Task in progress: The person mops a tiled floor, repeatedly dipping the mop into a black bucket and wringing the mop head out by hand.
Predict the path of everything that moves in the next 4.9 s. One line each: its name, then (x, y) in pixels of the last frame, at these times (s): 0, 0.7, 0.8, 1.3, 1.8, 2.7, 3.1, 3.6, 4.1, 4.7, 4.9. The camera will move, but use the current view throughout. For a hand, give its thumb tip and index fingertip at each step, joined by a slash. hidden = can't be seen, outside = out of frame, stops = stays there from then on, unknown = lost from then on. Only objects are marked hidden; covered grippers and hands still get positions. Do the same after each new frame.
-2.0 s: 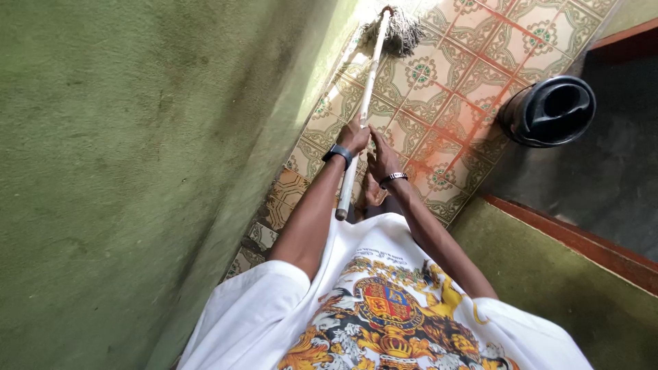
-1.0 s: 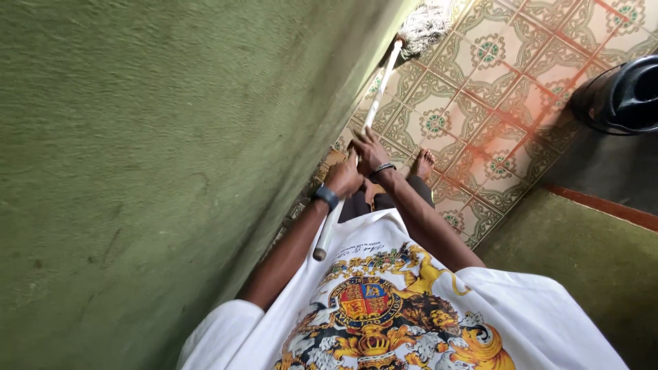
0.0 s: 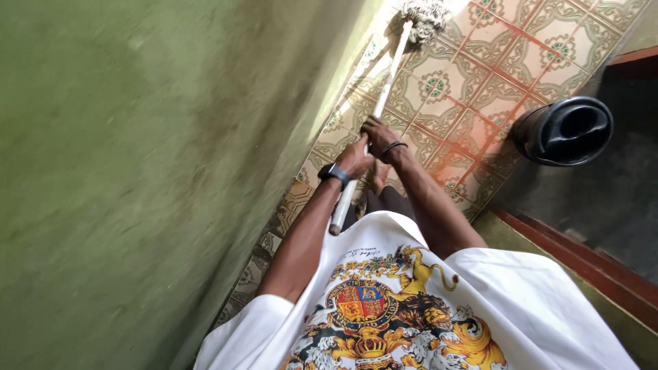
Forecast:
string mop with white handle: (387, 87) (411, 93) (400, 100) (340, 132) (346, 130) (469, 83) (468, 91) (397, 87) (338, 97) (380, 51) (410, 26)
left hand: (374, 158)/(364, 135) (383, 157)/(382, 141) (371, 165)/(370, 143) (300, 213)/(300, 184) (305, 212)/(306, 184) (425, 142)/(424, 130) (421, 148)/(423, 134) (357, 154)/(360, 130) (304, 176)/(305, 153) (349, 127)/(346, 111) (377, 107)/(373, 90)
right hand: (368, 141)/(362, 135) (385, 139)/(379, 129) (376, 146)/(368, 135) (310, 189)/(304, 188) (315, 193)/(312, 189) (426, 126)/(424, 123) (422, 131)/(422, 127) (362, 141)/(356, 131) (311, 158)/(304, 149) (349, 119)/(340, 108) (380, 97)/(367, 87)

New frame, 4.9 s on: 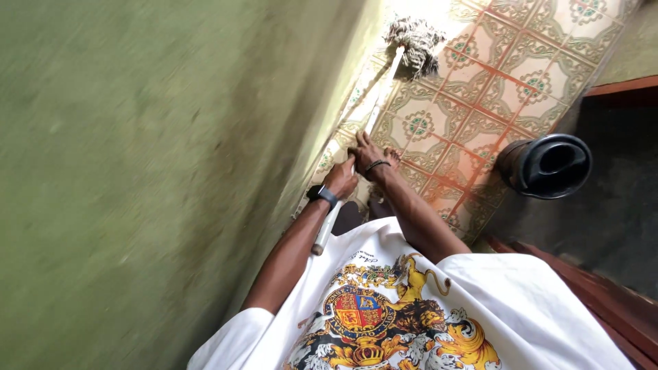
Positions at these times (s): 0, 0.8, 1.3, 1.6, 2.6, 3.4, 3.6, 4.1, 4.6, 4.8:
string mop with white handle: (379, 100) (413, 89) (362, 138) (343, 153) (395, 86) (344, 171) (326, 203) (317, 220) (360, 141) (360, 142)
left hand: (355, 175)/(351, 158) (391, 159)/(383, 137) (341, 220)/(329, 192) (310, 237)/(310, 212) (378, 158)/(373, 143) (329, 258)/(322, 234) (314, 291)/(306, 269) (304, 309)/(300, 283) (363, 205)/(350, 186) (355, 220)/(345, 197)
right hand: (358, 160)/(347, 150) (385, 140)/(379, 137) (340, 198)/(328, 189) (313, 218)/(313, 213) (378, 145)/(369, 142) (330, 231)/(322, 225) (317, 266)/(309, 257) (308, 281)/(303, 275) (357, 187)/(347, 179) (355, 204)/(341, 187)

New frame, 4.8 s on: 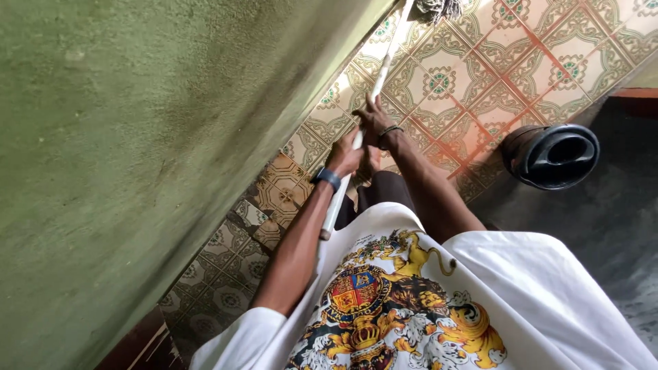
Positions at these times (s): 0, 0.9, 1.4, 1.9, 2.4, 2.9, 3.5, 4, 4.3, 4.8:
string mop with white handle: (388, 62) (287, 201) (292, 197) (349, 123) (372, 113) (319, 185) (297, 199) (365, 141) (332, 169) (293, 214)
left hand: (359, 151)/(353, 124) (275, 298)/(265, 275) (279, 299)/(271, 272) (335, 204)/(327, 182) (363, 176)/(359, 165) (311, 255)/(299, 240) (284, 268)/(282, 256) (340, 208)/(340, 195) (302, 244)/(299, 222) (255, 299)/(252, 277)
right hand: (361, 136)/(349, 113) (290, 266)/(281, 255) (289, 265)/(287, 253) (339, 189)/(330, 174) (362, 156)/(353, 151) (304, 234)/(296, 231) (292, 243)/(287, 237) (346, 188)/(339, 186) (307, 230)/(305, 221) (265, 274)/(267, 265)

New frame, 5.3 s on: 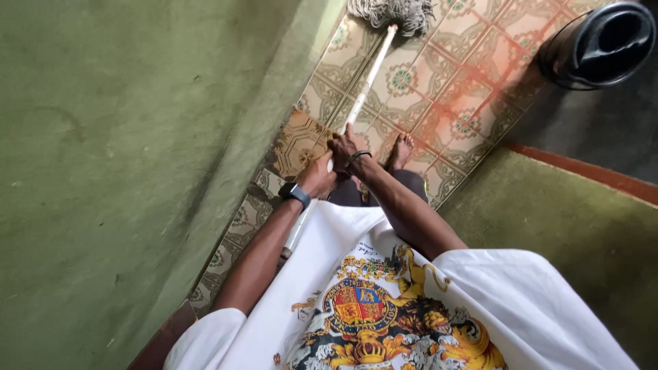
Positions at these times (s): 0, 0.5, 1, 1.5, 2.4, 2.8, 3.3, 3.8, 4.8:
string mop with white handle: (367, 87) (461, 65) (500, 89) (424, 94) (362, 83) (422, 35) (461, 5) (409, 42) (405, 41)
left hand: (335, 170)/(328, 150) (423, 141)/(418, 125) (448, 153)/(449, 138) (386, 161)/(386, 138) (352, 166)/(343, 144) (410, 119)/(406, 103) (476, 57)/(464, 41) (414, 122)/(402, 103) (398, 138)/(386, 105)
right hand: (338, 160)/(334, 150) (419, 128)/(414, 119) (448, 138)/(446, 128) (387, 147)/(384, 138) (352, 147)/(347, 141) (405, 104)/(398, 98) (451, 50)/(441, 35) (396, 111)/(390, 99) (388, 107)/(387, 104)

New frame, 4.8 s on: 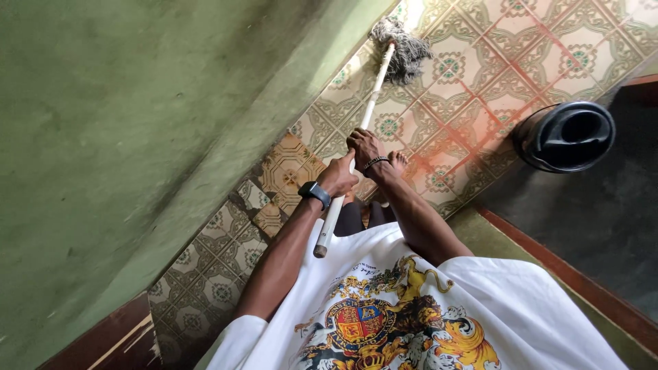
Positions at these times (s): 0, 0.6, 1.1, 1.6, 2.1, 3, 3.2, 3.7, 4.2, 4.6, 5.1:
string mop with white handle: (373, 98) (440, 83) (400, 106) (313, 163) (276, 224) (327, 166) (346, 148) (397, 106) (372, 137) (344, 170) (364, 144)
left hand: (352, 178)/(349, 148) (415, 156)/(411, 129) (385, 180)/(379, 153) (319, 242)/(309, 220) (303, 293)/(287, 275) (361, 238)/(346, 218) (374, 223)/(374, 216) (419, 174)/(402, 155) (398, 208)/(383, 187) (366, 250)/(348, 228) (376, 230)/(362, 205)
right hand: (352, 149)/(351, 147) (413, 133)/(412, 129) (384, 159)/(377, 151) (321, 219)/(314, 215) (307, 264)/(302, 263) (348, 215)/(343, 212) (360, 199)/(357, 197) (403, 156)/(399, 153) (384, 185)/(371, 179) (352, 223)/(348, 219) (363, 202)/(360, 198)

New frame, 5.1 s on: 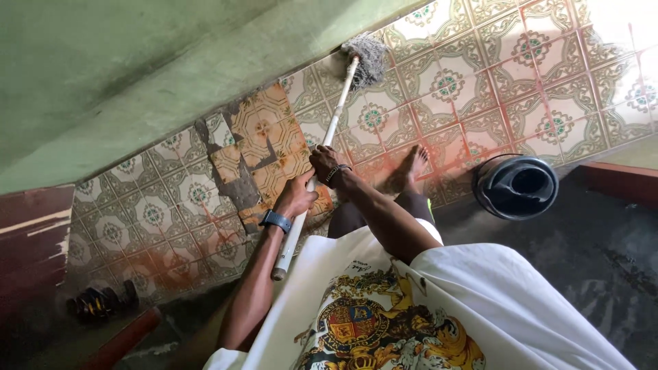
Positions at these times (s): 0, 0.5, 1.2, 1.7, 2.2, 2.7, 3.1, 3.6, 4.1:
string mop with white handle: (337, 113) (449, 75) (545, 80) (529, 118) (543, 135) (577, 146) (608, 188) (657, 217) outside
left hand: (315, 194)/(312, 168) (404, 151)/(404, 121) (541, 96)/(554, 104) (581, 142)/(572, 127) (624, 166)/(601, 160) outside/(617, 165) outside outside outside
right hand: (317, 170)/(316, 165) (403, 131)/(403, 125) (489, 104)/(493, 94) (487, 113)/(496, 95) (516, 123)/(516, 116) (523, 135)/(521, 136) (537, 181)/(535, 179) (572, 216)/(570, 207) (597, 176)/(594, 159)

